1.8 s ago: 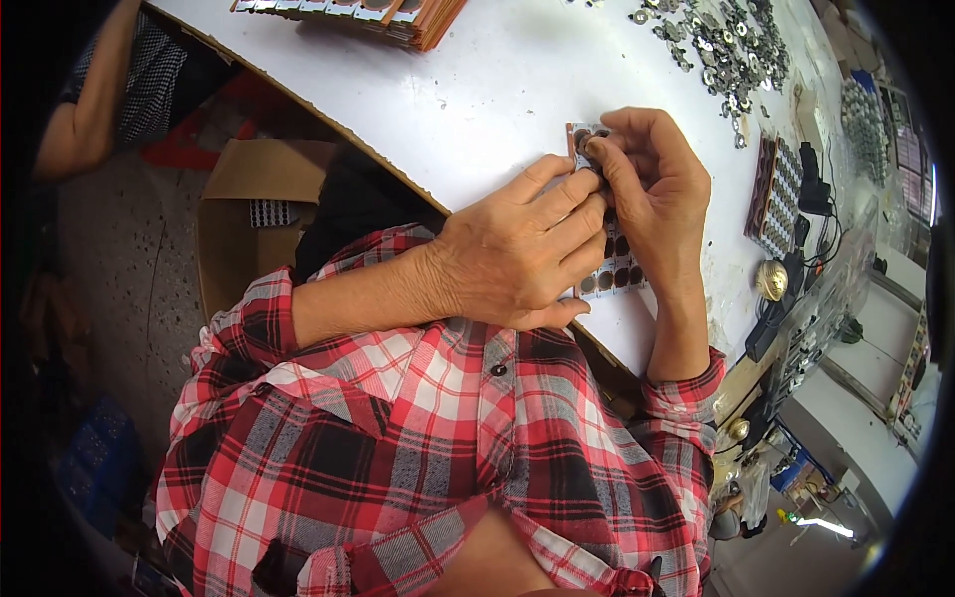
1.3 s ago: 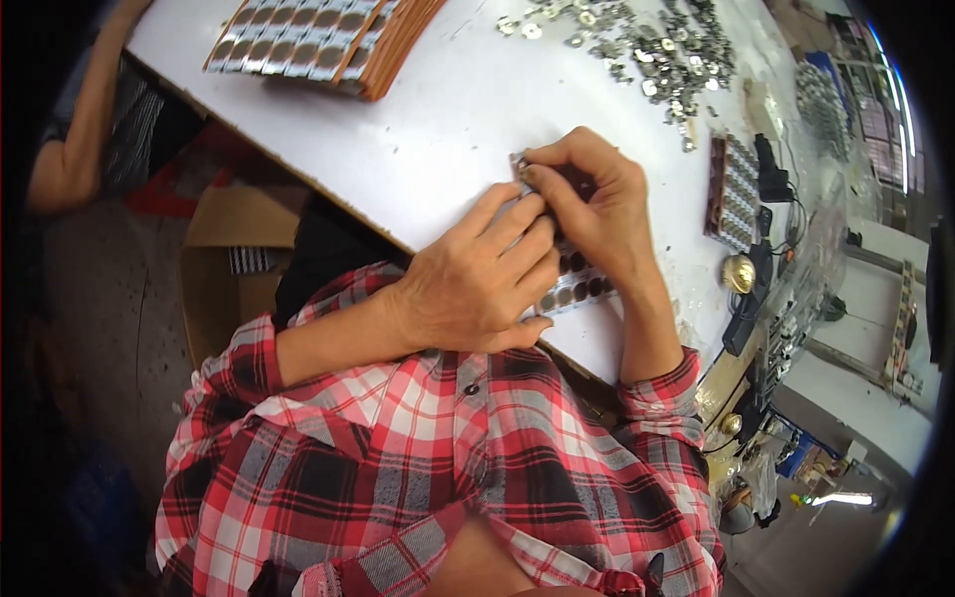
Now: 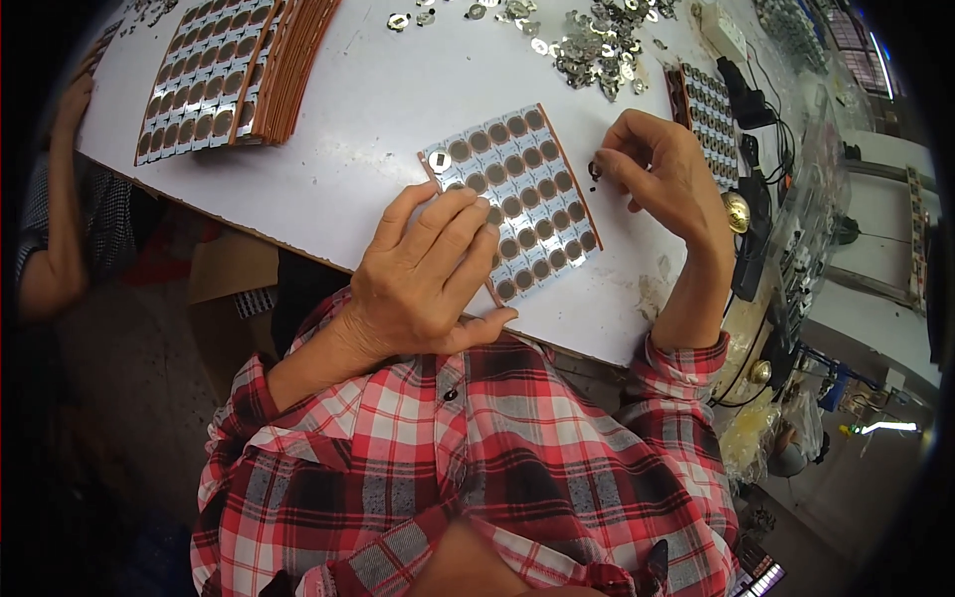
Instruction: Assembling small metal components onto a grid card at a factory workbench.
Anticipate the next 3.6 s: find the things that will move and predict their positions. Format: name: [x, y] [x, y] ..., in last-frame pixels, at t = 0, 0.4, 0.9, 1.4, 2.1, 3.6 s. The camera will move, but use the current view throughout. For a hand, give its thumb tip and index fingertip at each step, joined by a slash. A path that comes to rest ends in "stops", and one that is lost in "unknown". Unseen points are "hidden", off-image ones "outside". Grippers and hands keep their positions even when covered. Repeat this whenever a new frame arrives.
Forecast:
grid card with brown circles: [510, 203] [512, 203] [512, 201] [515, 205] [530, 216] [524, 212]
small metal clip: [594, 169] [597, 169] [598, 174] [596, 151] [493, 159] [486, 155]
right hand: [605, 153]/[612, 157] [609, 137]/[614, 157] [599, 155]/[608, 166] [605, 144]/[609, 148] [501, 148]/[487, 144] [500, 144]/[495, 136]

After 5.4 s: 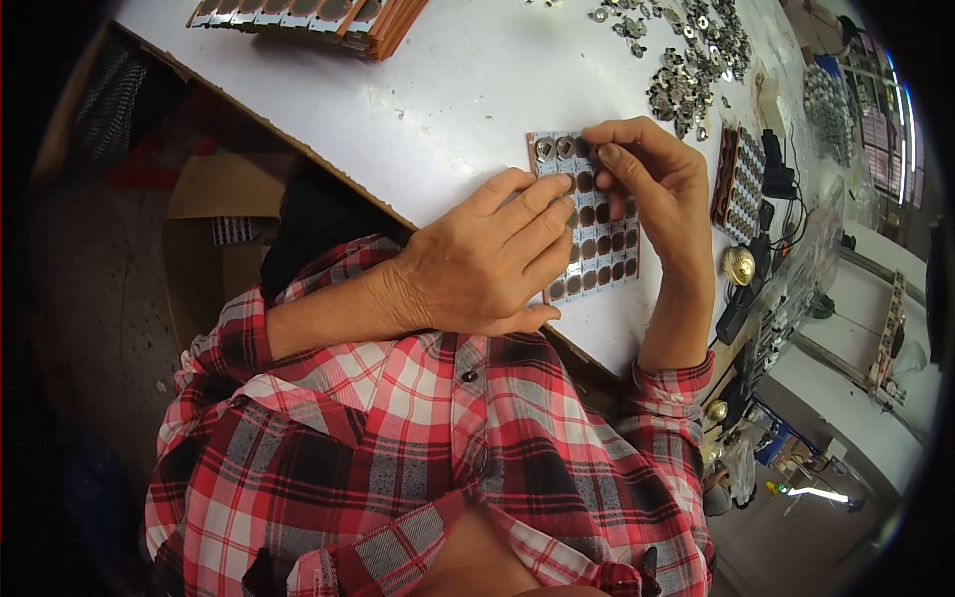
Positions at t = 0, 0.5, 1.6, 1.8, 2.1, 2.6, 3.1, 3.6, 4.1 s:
small metal clip: hidden hidden [635, 49] [650, 95] [576, 120] [574, 111] [610, 149] [598, 148] [597, 145]
right hand: [600, 144]/[589, 129] [583, 151]/[587, 131] [642, 58]/[649, 49] [650, 67]/[652, 65] [629, 131]/[627, 115] [575, 108]/[584, 99] [614, 146]/[610, 133] [603, 144]/[599, 133] [601, 155]/[598, 140]

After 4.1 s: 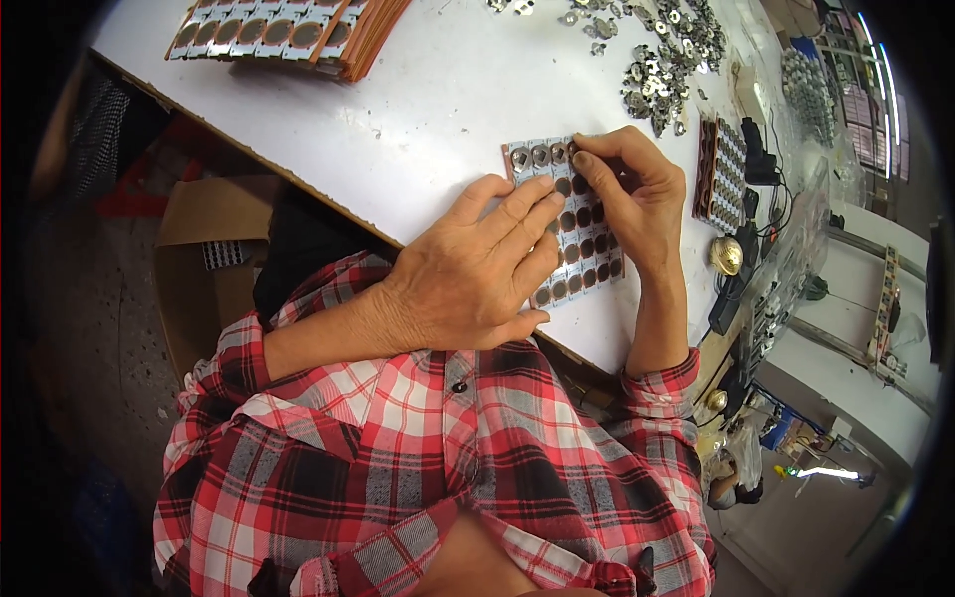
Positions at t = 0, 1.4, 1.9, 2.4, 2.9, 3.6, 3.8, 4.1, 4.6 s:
small metal clip: hidden hidden hidden hidden [664, 139] [675, 146] [658, 145] [639, 143] [628, 157]
right hand: [580, 158]/[576, 143] [600, 155]/[596, 150] [592, 147]/[591, 138] [621, 145]/[621, 133] [677, 134]/[670, 124] [685, 146]/[685, 131] [673, 149]/[672, 129] [654, 149]/[656, 122] [671, 151]/[645, 125]

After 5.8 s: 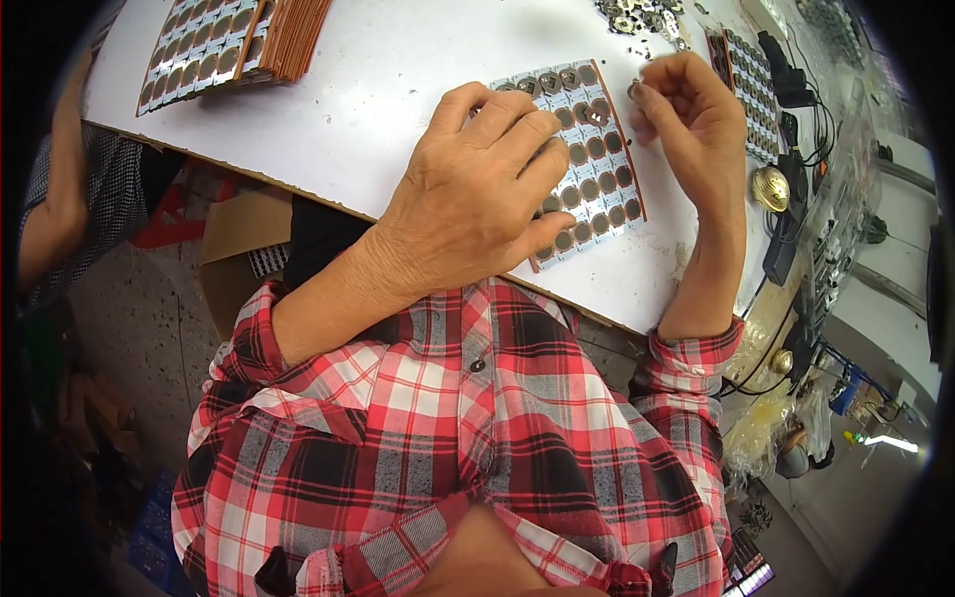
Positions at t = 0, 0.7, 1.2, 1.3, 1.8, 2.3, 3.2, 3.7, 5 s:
grid card with brown circles: [567, 161] [565, 163] [563, 162] [562, 163] [561, 160] [555, 156] [556, 155] [548, 158] [554, 150]
small metal clip: [636, 90] [589, 76] [586, 75] [586, 76] [584, 69] [569, 57] stops
small metal clip: [597, 113] [597, 113] [597, 113] [597, 113] [597, 113] [590, 108] [494, 138] [486, 125] [486, 125]
left hand: [553, 221]/[560, 155] [553, 265]/[562, 154] [557, 260]/[563, 158] [557, 261]/[562, 159] [557, 255]/[561, 155] [568, 255]/[559, 148] [539, 264]/[544, 217] [534, 263]/[536, 218] [544, 257]/[547, 206]
right hand: [634, 95]/[629, 77] [593, 74]/[593, 58] [594, 81]/[592, 71] [595, 83]/[590, 73] [595, 82]/[592, 60] [593, 112]/[589, 91] [521, 135]/[511, 119] [545, 121]/[530, 102] [540, 113]/[533, 112]

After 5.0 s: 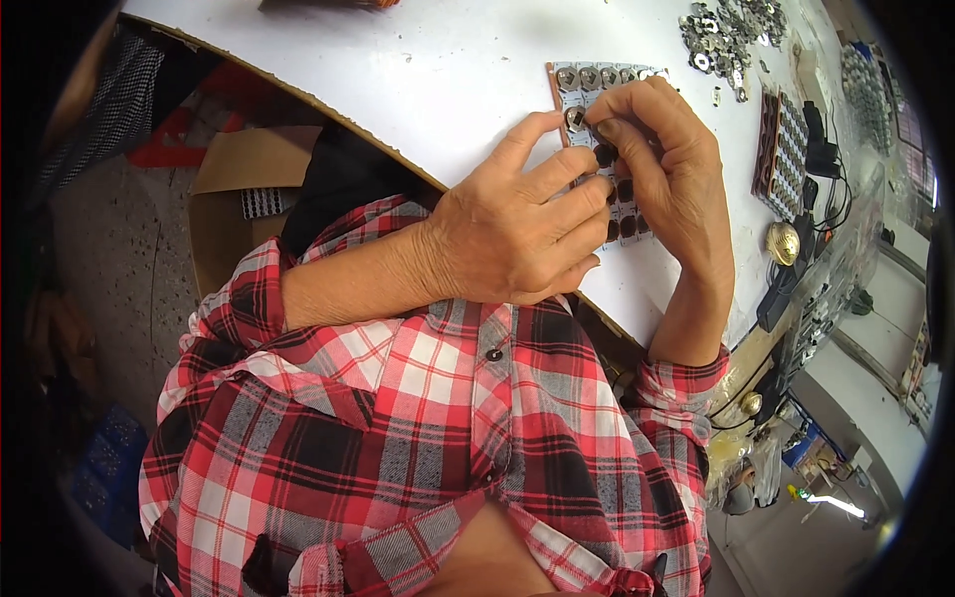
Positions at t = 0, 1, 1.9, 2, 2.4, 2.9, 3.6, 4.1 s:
small metal clip: hidden hidden hidden hidden hidden [720, 97] [653, 107] [652, 122]
right hand: [610, 118]/[604, 116] [625, 111]/[619, 97] [608, 122]/[619, 86] [609, 125]/[616, 86] [663, 103]/[665, 79] [724, 99]/[717, 92] [663, 116]/[661, 92] [660, 126]/[664, 112]

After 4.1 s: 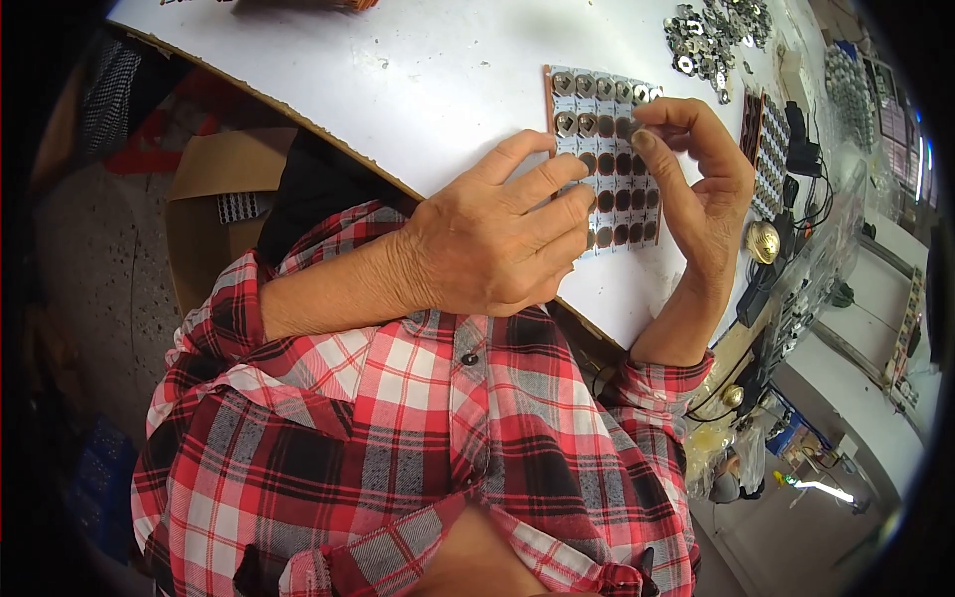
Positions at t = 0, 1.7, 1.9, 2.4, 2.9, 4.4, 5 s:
small metal clip: [636, 128] [607, 127] stops
small metal clip: hidden hidden hidden [703, 127] [696, 112] [622, 109] [621, 127]
right hand: [642, 130]/[647, 116] [615, 129]/[627, 95] [682, 87]/[691, 59] [726, 151]/[726, 135] [696, 123]/[701, 110] [637, 126]/[627, 86] [628, 129]/[648, 92]

